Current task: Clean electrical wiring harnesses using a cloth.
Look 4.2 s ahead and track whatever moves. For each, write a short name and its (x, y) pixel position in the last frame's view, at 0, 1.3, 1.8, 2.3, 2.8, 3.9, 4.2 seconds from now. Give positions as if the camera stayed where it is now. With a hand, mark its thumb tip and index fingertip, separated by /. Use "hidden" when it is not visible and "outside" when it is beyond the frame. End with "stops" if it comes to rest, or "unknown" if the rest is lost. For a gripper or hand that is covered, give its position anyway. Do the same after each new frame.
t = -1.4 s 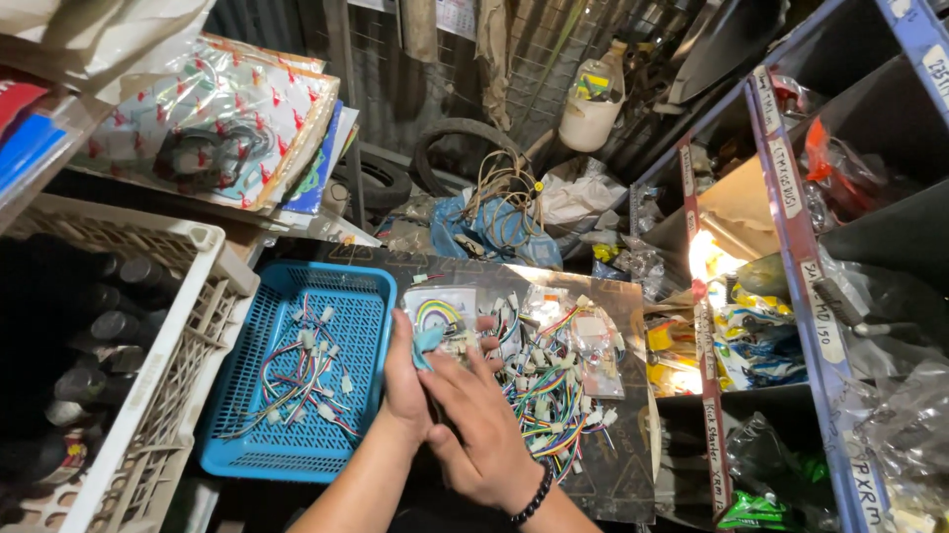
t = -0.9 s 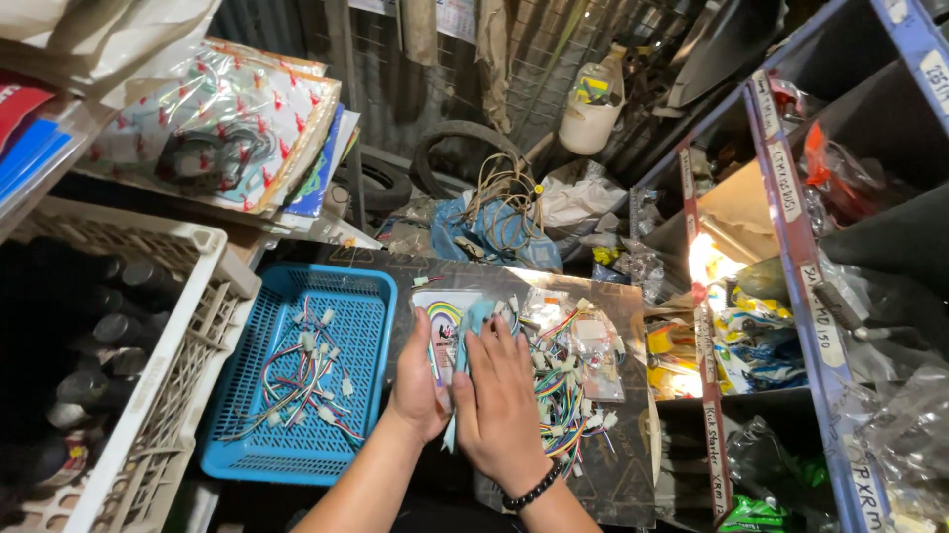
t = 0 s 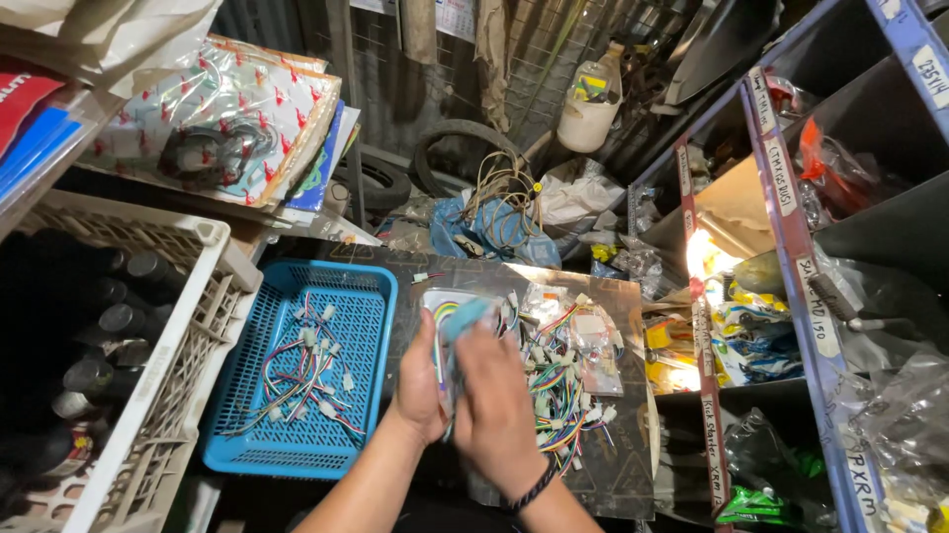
light blue cloth: (464, 321) (452, 315) (446, 325) (433, 350) (434, 360) (445, 330) (437, 356)
wiring harness in white and orange packet: (445, 329) (452, 338) (447, 340) (432, 339) (426, 338) (445, 336) (426, 337)
left hand: (422, 313)/(486, 312) (419, 327)/(474, 316) (412, 331)/(469, 318) (390, 324)/(460, 315) (376, 319)/(443, 294) (402, 326)/(462, 310) (380, 321)/(454, 303)
right hand: (466, 390)/(455, 339) (439, 392)/(446, 331) (439, 403)/(440, 345) (439, 428)/(434, 369) (444, 431)/(429, 381) (428, 430)/(438, 352) (430, 452)/(434, 378)

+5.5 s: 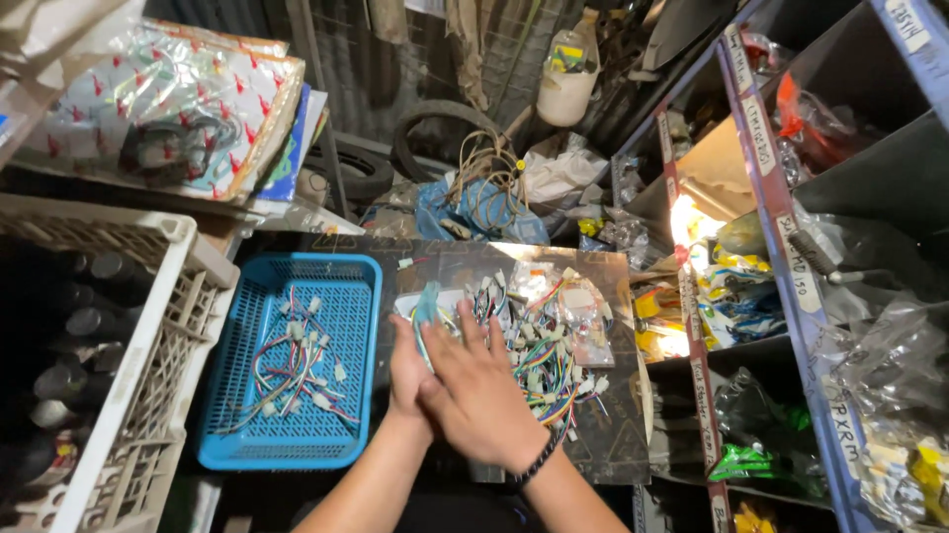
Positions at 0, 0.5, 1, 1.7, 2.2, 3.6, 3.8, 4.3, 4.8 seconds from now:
light blue cloth: (427, 308) (412, 334) (411, 335) (409, 337) (412, 332) (416, 310) (432, 294) (446, 310) (449, 322)
left hand: (393, 321)/(448, 308) (372, 314)/(443, 304) (359, 312)/(419, 294) (354, 315)/(422, 292) (367, 322)/(414, 308) (378, 314)/(434, 299) (397, 314)/(453, 304) (416, 308)/(469, 297) (411, 309)/(465, 301)
right hand: (421, 381)/(423, 327) (415, 412)/(409, 356) (417, 405)/(413, 355) (417, 410)/(408, 360) (421, 400)/(416, 351) (421, 396)/(421, 331) (427, 375)/(432, 313) (451, 356)/(449, 303) (451, 377)/(449, 326)

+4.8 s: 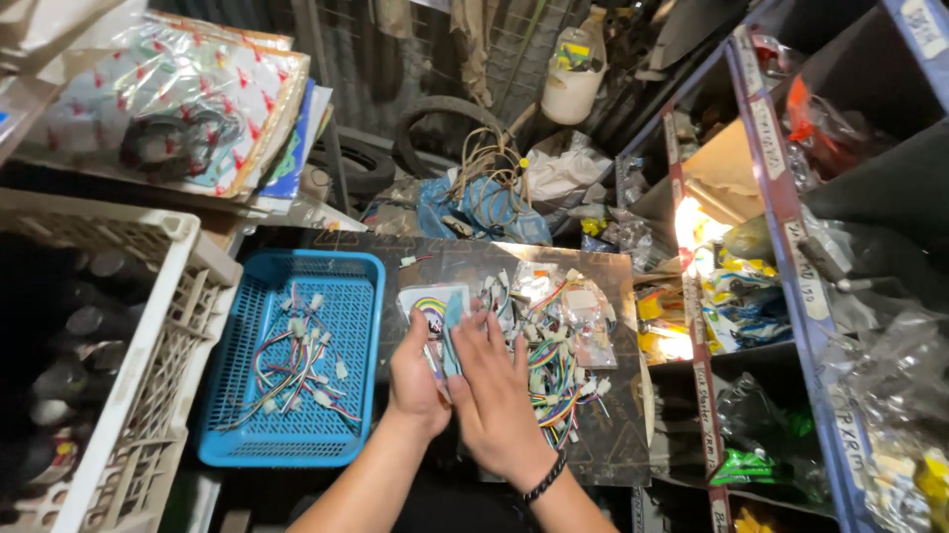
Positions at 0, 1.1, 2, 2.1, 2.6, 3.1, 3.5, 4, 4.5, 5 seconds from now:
light blue cloth: (452, 326) (439, 323) (434, 346) (441, 324) (427, 341) (435, 351) (448, 367) (445, 341) (446, 385) (474, 389)
wiring harness in white and orange packet: (436, 329) (458, 328) (435, 329) (457, 331) (437, 330) (438, 332) (445, 333) (455, 334) (439, 334) (466, 331)
left hand: (413, 312)/(468, 304) (418, 325)/(470, 313) (389, 324)/(447, 310) (416, 329)/(468, 323) (389, 326)/(455, 311) (394, 330)/(446, 337) (404, 331)/(454, 341) (423, 333)/(474, 321) (394, 325)/(454, 320) (438, 328)/(486, 324)
right hand: (453, 382)/(452, 330) (455, 370)/(433, 324) (467, 392)/(439, 357) (467, 380)/(443, 338) (454, 396)/(431, 359) (462, 391)/(437, 357) (468, 383)/(443, 350) (461, 378)/(439, 345) (468, 395)/(439, 374) (480, 370)/(456, 338)

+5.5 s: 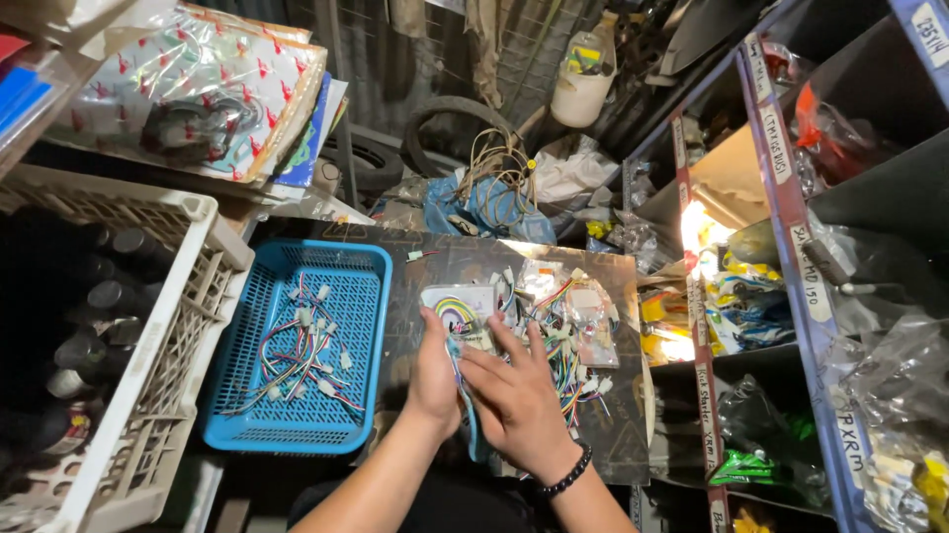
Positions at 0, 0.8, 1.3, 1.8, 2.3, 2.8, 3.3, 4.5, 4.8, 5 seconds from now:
light blue cloth: (464, 388) (486, 359) (491, 359) (480, 360) (456, 392) (462, 385) (471, 376) (515, 413) (502, 416) (503, 418)
wiring harness in white and orange packet: (460, 324) (460, 333) (471, 336) (468, 328) (469, 316) (445, 314) (452, 321) (499, 341) (488, 338) (469, 339)
left hand: (421, 310)/(483, 303) (427, 310)/(483, 307) (442, 315)/(491, 302) (457, 316)/(495, 307) (428, 312)/(474, 314) (433, 309)/(473, 292) (439, 318)/(465, 312) (484, 335)/(467, 291) (473, 333)/(457, 302) (454, 329)/(433, 295)
right hand: (473, 390)/(458, 368) (496, 331)/(494, 306) (493, 312)/(494, 297) (486, 305)/(482, 293) (451, 342)/(451, 334) (467, 356)/(463, 342) (483, 330)/(487, 324) (535, 327)/(527, 332) (526, 339)/(515, 334) (500, 358)/(494, 349)

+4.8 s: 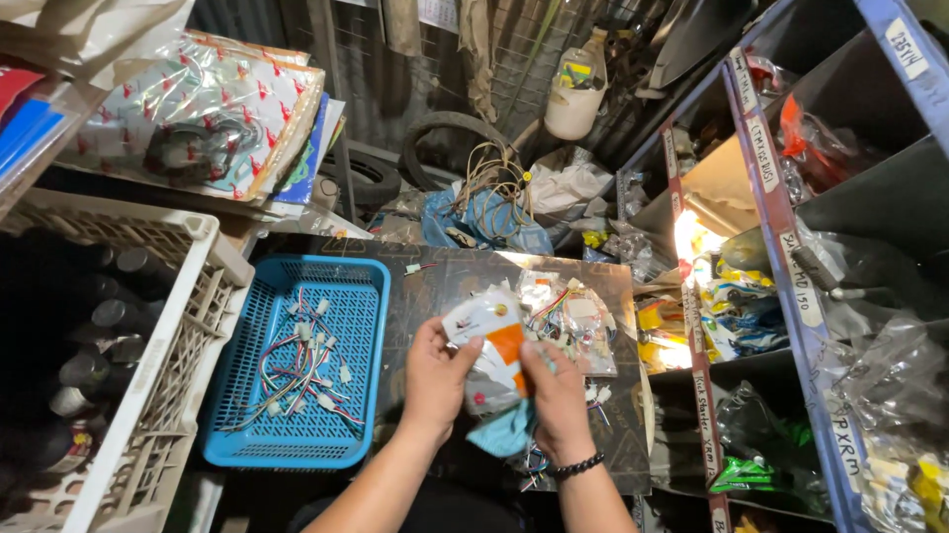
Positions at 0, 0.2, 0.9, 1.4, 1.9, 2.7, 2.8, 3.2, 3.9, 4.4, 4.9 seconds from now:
light blue cloth: (506, 429) (506, 431) (443, 419) (413, 406) (481, 409) (543, 413) (541, 411) (533, 396) (533, 390) (535, 386) (495, 386)
wiring harness in white and orange packet: (489, 351) (471, 352) (402, 345) (324, 364) stops
green wiring harness with white connectors: hidden hidden hidden hidden hidden (551, 354) (548, 351) (539, 341) (535, 342) (512, 338) (482, 348)
left hand: (475, 347)/(458, 317) (457, 343)/(435, 310) (376, 360)/(329, 332) (375, 357)/(352, 340) (469, 354)/(458, 337) (543, 370)/(534, 354) (539, 367)/(530, 352) (537, 355)/(531, 340) (528, 351)/(527, 347) (501, 343)/(501, 338) (473, 365)/(475, 358)
right hand: (528, 352)/(516, 347) (502, 371)/(496, 363) (424, 361)/(416, 358) (396, 356)/(393, 357) (486, 352)/(481, 355) (560, 365)/(557, 365) (559, 362)/(555, 363) (548, 348)/(546, 352) (546, 348)/(541, 349) (554, 344)/(545, 335) (509, 351)/(496, 350)

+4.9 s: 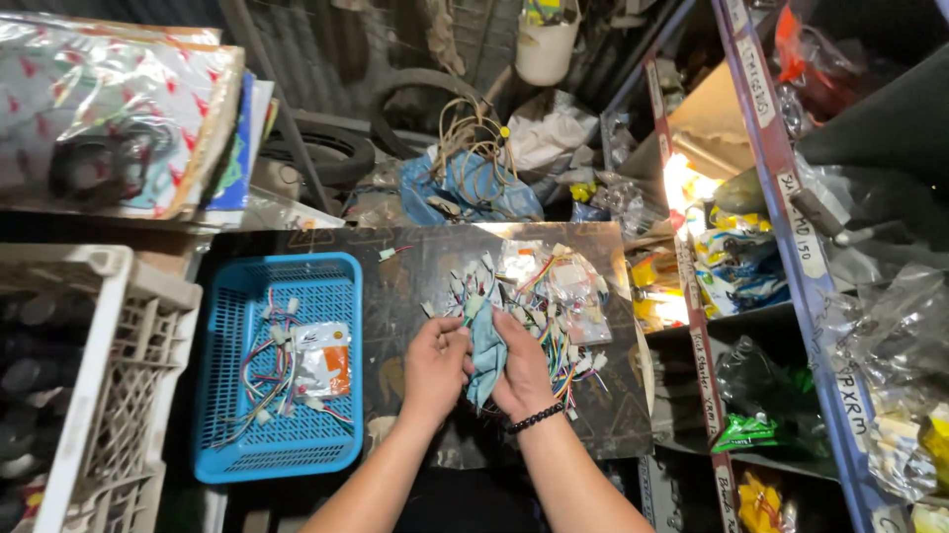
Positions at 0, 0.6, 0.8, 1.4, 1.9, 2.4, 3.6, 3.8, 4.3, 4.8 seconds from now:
light blue cloth: (485, 352) (466, 339) (468, 341) (459, 353) (461, 352) (466, 337) (470, 337) (480, 340) (469, 346) (460, 350)
green wiring harness with white connectors: (469, 315) (452, 330) (455, 330) (450, 381) (445, 430) (440, 426) (445, 401) (444, 360) (454, 358) (454, 330)
left hand: (462, 334)/(464, 326) (456, 344)/(463, 338) (460, 344)/(467, 343) (444, 336)/(457, 340) (438, 332)/(453, 356) (442, 334)/(454, 349) (447, 334)/(461, 344) (436, 324)/(452, 333) (453, 331)/(461, 339) (446, 327)/(455, 330)
right hand: (495, 315)/(482, 317) (486, 291)/(467, 303) (488, 290)/(470, 309) (463, 303)/(444, 312) (479, 300)/(444, 299) (501, 296)/(456, 303) (472, 310)/(467, 324) (504, 300)/(484, 298) (491, 297)/(476, 305) (455, 325)/(462, 319)

